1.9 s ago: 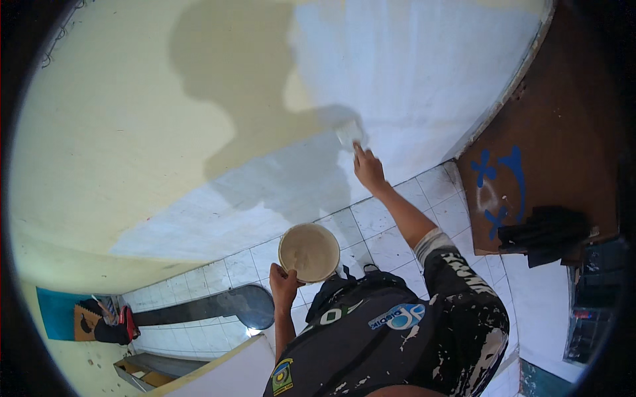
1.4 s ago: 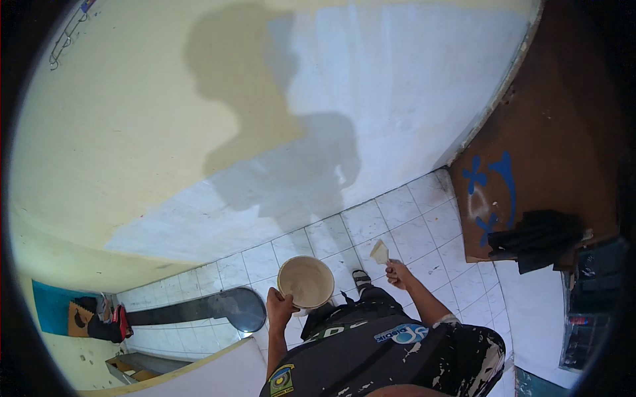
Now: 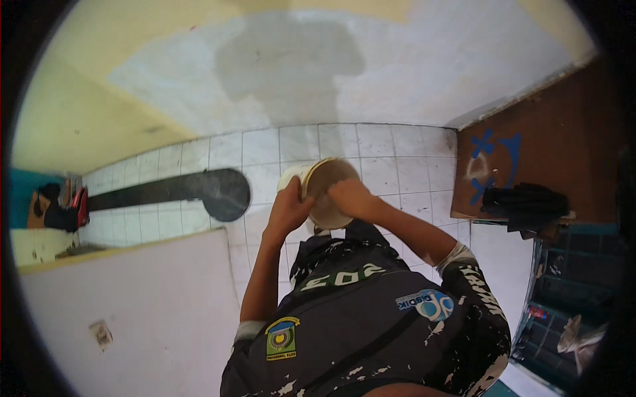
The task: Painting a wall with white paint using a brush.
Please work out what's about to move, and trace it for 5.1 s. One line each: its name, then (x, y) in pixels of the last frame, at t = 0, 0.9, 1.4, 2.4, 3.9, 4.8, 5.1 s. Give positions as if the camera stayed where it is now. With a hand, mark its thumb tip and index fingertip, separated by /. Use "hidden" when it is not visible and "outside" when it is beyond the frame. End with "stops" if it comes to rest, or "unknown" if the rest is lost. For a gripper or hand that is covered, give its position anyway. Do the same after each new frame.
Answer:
white paint bucket: (323, 191) (316, 181) (328, 133) (348, 81) (327, 78) (318, 87) (318, 85)
wide paintbrush: (329, 191) (334, 186) (363, 146) (378, 78) (402, 38) (401, 47) (424, 13)
left hand: (308, 197)/(298, 194) (300, 189)/(290, 187) (306, 142)/(296, 143) (331, 82)/(322, 82) (309, 80)/(300, 80) (298, 90)/(290, 91) (297, 88)/(290, 88)
right hand: (341, 203)/(338, 200) (344, 186)/(342, 185) (383, 153)/(375, 153) (396, 86)/(389, 88) (402, 48)/(405, 40) (399, 57)/(404, 47) (425, 22)/(427, 20)

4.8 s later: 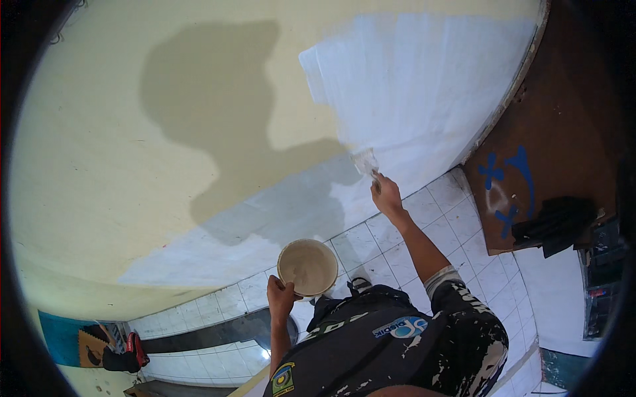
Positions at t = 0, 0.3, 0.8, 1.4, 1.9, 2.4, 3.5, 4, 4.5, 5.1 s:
white paint bucket: (307, 268) (306, 267) (310, 265) (310, 261) (312, 265) (312, 261) (313, 264) (311, 268) (318, 263) (320, 263)
wide paintbrush: (370, 168) (376, 123) (365, 148) (350, 89) (356, 187) (331, 72) (329, 23) (370, 152) (381, 44) (399, 83)
left hand: (290, 283)/(284, 286) (289, 282)/(282, 285) (292, 280)/(285, 283) (293, 277)/(286, 280) (296, 279)/(288, 283) (293, 277)/(286, 279) (295, 279)/(287, 281) (294, 281)/(286, 284) (299, 277)/(292, 280) (303, 274)/(295, 278)
right hand: (373, 181)/(374, 165) (382, 139)/(383, 132) (368, 169)/(370, 153) (359, 121)/(357, 98) (359, 199)/(358, 186) (342, 101)/(337, 80) (339, 70)/(335, 41) (375, 164)/(376, 155) (386, 76)/(387, 55) (413, 93)/(410, 85)

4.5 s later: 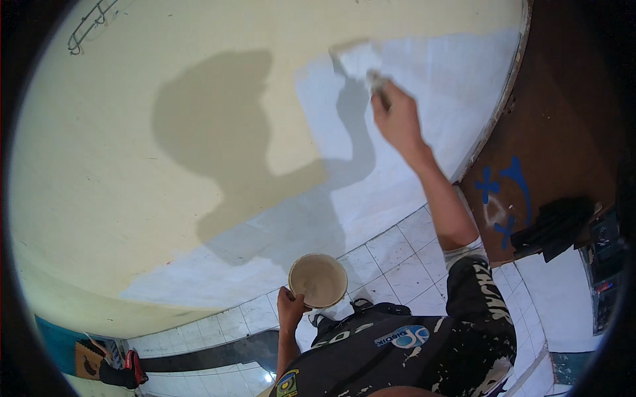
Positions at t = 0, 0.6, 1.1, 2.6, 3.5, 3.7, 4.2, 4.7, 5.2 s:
white paint bucket: (318, 281) (321, 280) (323, 276) (319, 284) (292, 308) (288, 311) (280, 318) (286, 317) (288, 306)
wide paintbrush: (368, 70) (388, 105) (382, 135) (354, 191) (323, 262) (303, 307) (299, 313) (301, 312) (321, 304)
left hand: (300, 295)/(294, 298) (304, 292)/(297, 295) (306, 289)/(298, 292) (302, 296)/(295, 299) (282, 318)/(275, 320) (279, 320)/(272, 319) (277, 324)/(269, 322) (278, 326)/(272, 325) (278, 318)/(271, 320)
right hand: (373, 100)/(373, 81) (401, 114)/(398, 107) (386, 156)/(387, 142) (362, 198)/(363, 192) (335, 273)/(336, 264) (319, 311)/(313, 302) (311, 315)/(303, 311) (311, 313)/(309, 310) (338, 304)/(334, 306)

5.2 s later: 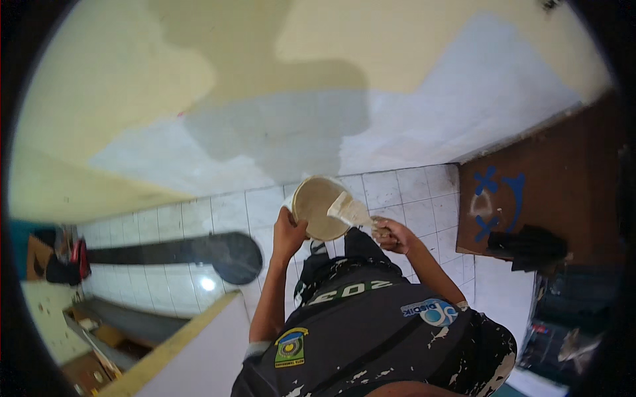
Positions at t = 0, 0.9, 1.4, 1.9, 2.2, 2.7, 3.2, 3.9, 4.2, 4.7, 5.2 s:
white paint bucket: (320, 208) (318, 208) (304, 210) (301, 214) (302, 215) (315, 201) (332, 195) (320, 188) (319, 184) (322, 185) (324, 186)
wide paintbrush: (358, 215) (439, 69) (441, 50) (437, 81) (498, 22) (399, 127) (474, 32) (429, 69) (477, 16) (388, 132) (506, 15)
left hand: (303, 220)/(293, 221) (296, 221)/(287, 222) (284, 225)/(276, 226) (281, 228)/(273, 229) (283, 228)/(275, 230) (294, 215)/(285, 218) (310, 207)/(301, 208) (300, 200)/(291, 201) (299, 196)/(291, 196) stops
right hand: (378, 221)/(370, 222) (439, 91)/(445, 74) (434, 81)/(445, 62) (439, 95)/(439, 88) (493, 48)/(495, 33) (397, 140)/(401, 128) (468, 63)/(472, 49) (435, 87)/(434, 82) (469, 48)/(475, 29) (387, 141)/(390, 132) (502, 43)/(504, 26)

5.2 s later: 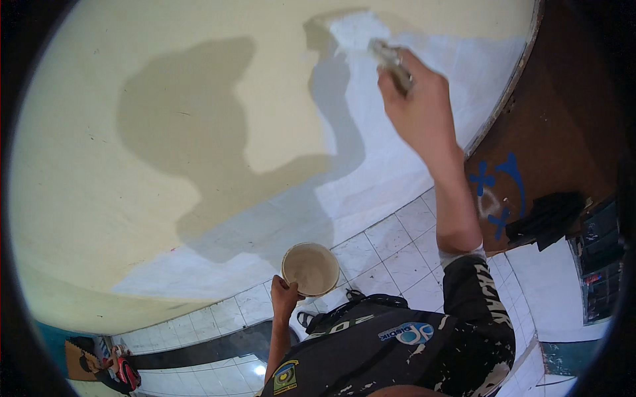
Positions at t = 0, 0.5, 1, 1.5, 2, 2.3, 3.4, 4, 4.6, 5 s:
white paint bucket: (310, 270) (309, 266) (309, 265) (309, 269) (311, 271) (316, 271) (325, 312) (307, 366) (307, 366) (298, 357)
wide paintbrush: (370, 42) (367, 172) (339, 42) (342, 191) (349, 122) (354, 116) (354, 301) (333, 335) (318, 359) (330, 349)
left hand: (293, 284)/(286, 286) (293, 280)/(286, 282) (293, 278)/(285, 281) (292, 283)/(285, 285) (294, 285)/(287, 287) (299, 285)/(291, 286) (310, 324)/(300, 327) (298, 374)/(289, 372) (299, 373)/(290, 371) (290, 369)/(283, 370)
right hand: (380, 80)/(376, 56) (370, 188)/(370, 175) (351, 84)/(351, 68) (345, 207)/(346, 193) (362, 141)/(359, 129) (361, 145)/(362, 124) (371, 309)/(368, 302) (326, 360)/(321, 357) (331, 356)/(326, 352) (347, 350)/(344, 349)

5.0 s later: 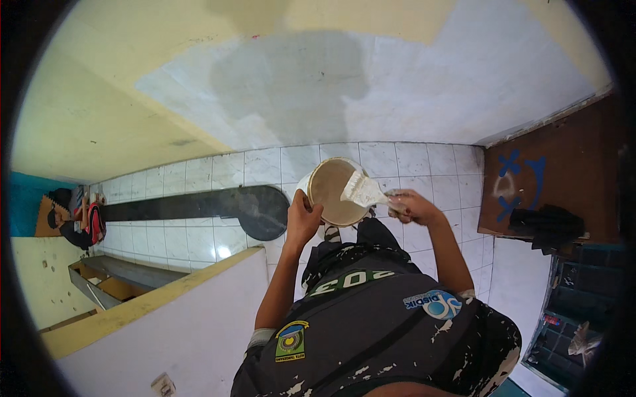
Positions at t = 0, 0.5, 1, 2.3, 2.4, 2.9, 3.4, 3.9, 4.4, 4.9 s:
white paint bucket: (335, 192) (353, 165) (363, 127) (359, 111) (354, 111) (348, 108) (342, 114) (351, 112) (348, 111) (357, 111)
wide paintbrush: (371, 195) (380, 186) (384, 153) (440, 33) (439, 40) (442, 20) (432, 46) (441, 16) (422, 50) (442, 2)
left hand: (319, 204)/(309, 205) (330, 173)/(320, 174) (340, 130)/(328, 130) (338, 114)/(329, 113) (335, 115)/(326, 114) (327, 113)/(319, 112) (321, 118)/(314, 116) (331, 116)/(322, 116) (328, 115)/(320, 115) (335, 115)/(326, 115)
right hand: (390, 199)/(383, 201) (397, 198)/(387, 197) (401, 161)/(392, 165) (441, 52)/(446, 35) (442, 58)/(446, 44) (439, 38)/(445, 29) (435, 57)/(437, 55) (437, 35)/(444, 25) (423, 60)/(425, 57) (435, 21)/(444, 11)

